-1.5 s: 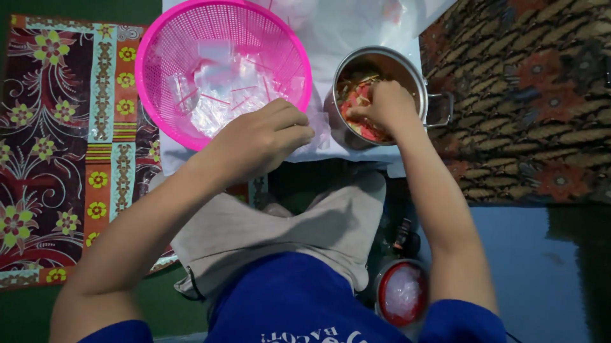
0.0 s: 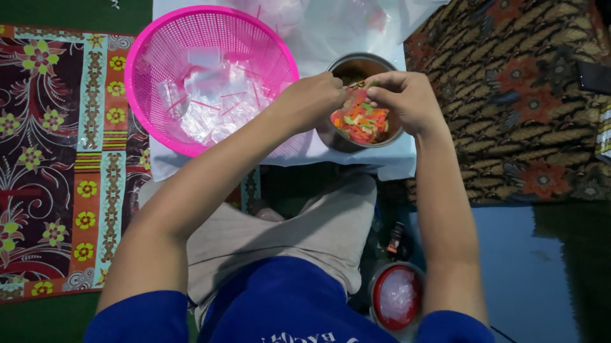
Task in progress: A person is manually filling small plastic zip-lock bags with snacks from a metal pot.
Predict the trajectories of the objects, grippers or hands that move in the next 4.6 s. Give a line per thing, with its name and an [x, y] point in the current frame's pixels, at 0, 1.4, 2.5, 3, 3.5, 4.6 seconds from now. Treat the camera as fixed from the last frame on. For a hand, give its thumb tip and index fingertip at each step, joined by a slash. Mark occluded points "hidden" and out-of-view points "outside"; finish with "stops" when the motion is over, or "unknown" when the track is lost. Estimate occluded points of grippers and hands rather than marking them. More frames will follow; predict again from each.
small clear zip-lock bag: [351, 96] [340, 86] [340, 79] [338, 107] [281, 195] [268, 207]
left hand: [332, 103]/[330, 106] [326, 112]/[329, 100] [339, 85]/[339, 57] [328, 110]/[329, 101] [276, 195]/[276, 191] [264, 204]/[265, 205]
right hand: [370, 92]/[370, 83] [339, 114]/[342, 109] [351, 93]/[350, 84] [348, 113]/[349, 108] [284, 199]/[285, 194] [268, 201]/[266, 203]

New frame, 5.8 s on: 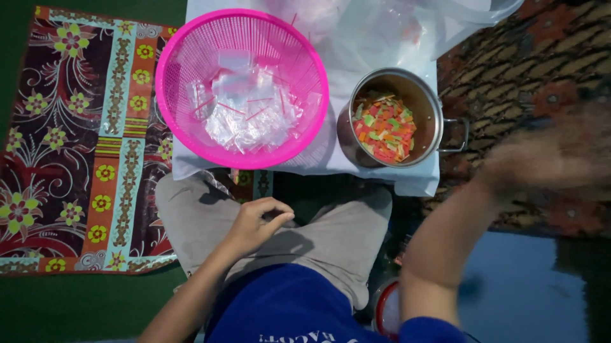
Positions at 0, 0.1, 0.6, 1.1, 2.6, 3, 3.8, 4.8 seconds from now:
small clear zip-lock bag: [510, 38] [537, 17] hidden hidden hidden hidden hidden hidden
small clear zip-lock bag: hidden hidden hidden hidden [280, 193] [278, 224] [284, 224] [289, 214]
left hand: [289, 217]/[290, 215] [289, 219]/[290, 217] [288, 213]/[288, 212] [287, 214]/[289, 213] [267, 201]/[270, 181] [274, 230]/[275, 205] [286, 227]/[285, 220] [291, 224]/[289, 220]
right hand: [572, 128]/outside [526, 52]/[556, 20] [382, 147]/[392, 133] [393, 130]/[393, 120] [292, 261]/[310, 192] [289, 225]/[288, 220] [285, 228]/[294, 222] [299, 223]/[300, 221]

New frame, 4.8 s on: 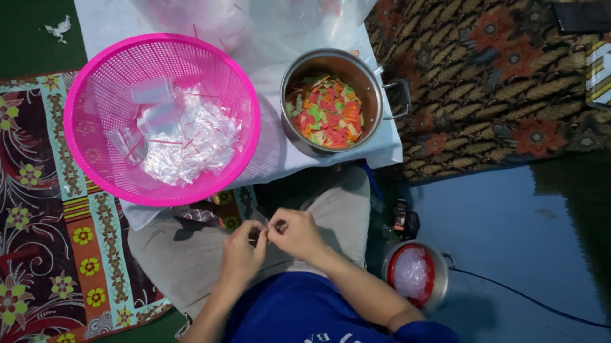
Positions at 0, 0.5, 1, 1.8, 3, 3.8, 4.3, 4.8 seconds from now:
small clear zip-lock bag: [260, 224] [260, 222] [267, 231] [268, 242] [270, 234] [233, 193] [240, 136] [284, 106]
left hand: [265, 233]/[262, 230] [258, 227]/[257, 240] [264, 240]/[258, 234] [265, 257]/[264, 245] [263, 245]/[266, 231] [224, 203]/[220, 201] [237, 143]/[231, 144] [281, 117]/[273, 115]
right hand: [271, 230]/[272, 228] [265, 225]/[267, 233] [270, 228]/[276, 229] [271, 238]/[271, 237] [276, 222]/[271, 219] [323, 131]/[328, 111] [329, 101]/[329, 92] [336, 81]/[339, 74]

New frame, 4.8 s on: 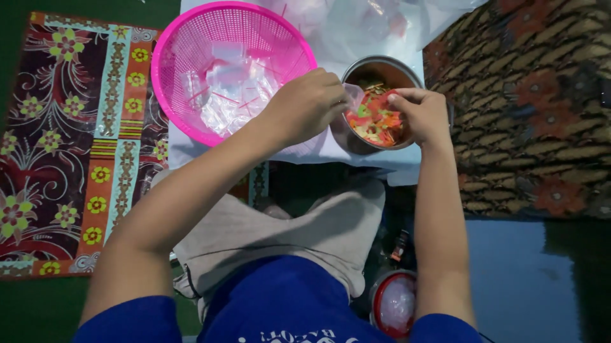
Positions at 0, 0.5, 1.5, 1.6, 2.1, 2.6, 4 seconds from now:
small clear zip-lock bag: [351, 98] [366, 103] [360, 105] [360, 104] [364, 101] [361, 97] [290, 200]
left hand: [344, 107]/[340, 103] [358, 110]/[358, 103] [350, 113]/[355, 99] [347, 116]/[354, 100] [351, 112]/[353, 103] [355, 110]/[356, 90] [282, 202]/[284, 199]
right hand: [389, 98]/[392, 94] [391, 99]/[394, 92] [365, 127]/[372, 121] [367, 125]/[373, 122] [379, 104]/[380, 99] [371, 94]/[373, 86] [298, 203]/[296, 197]

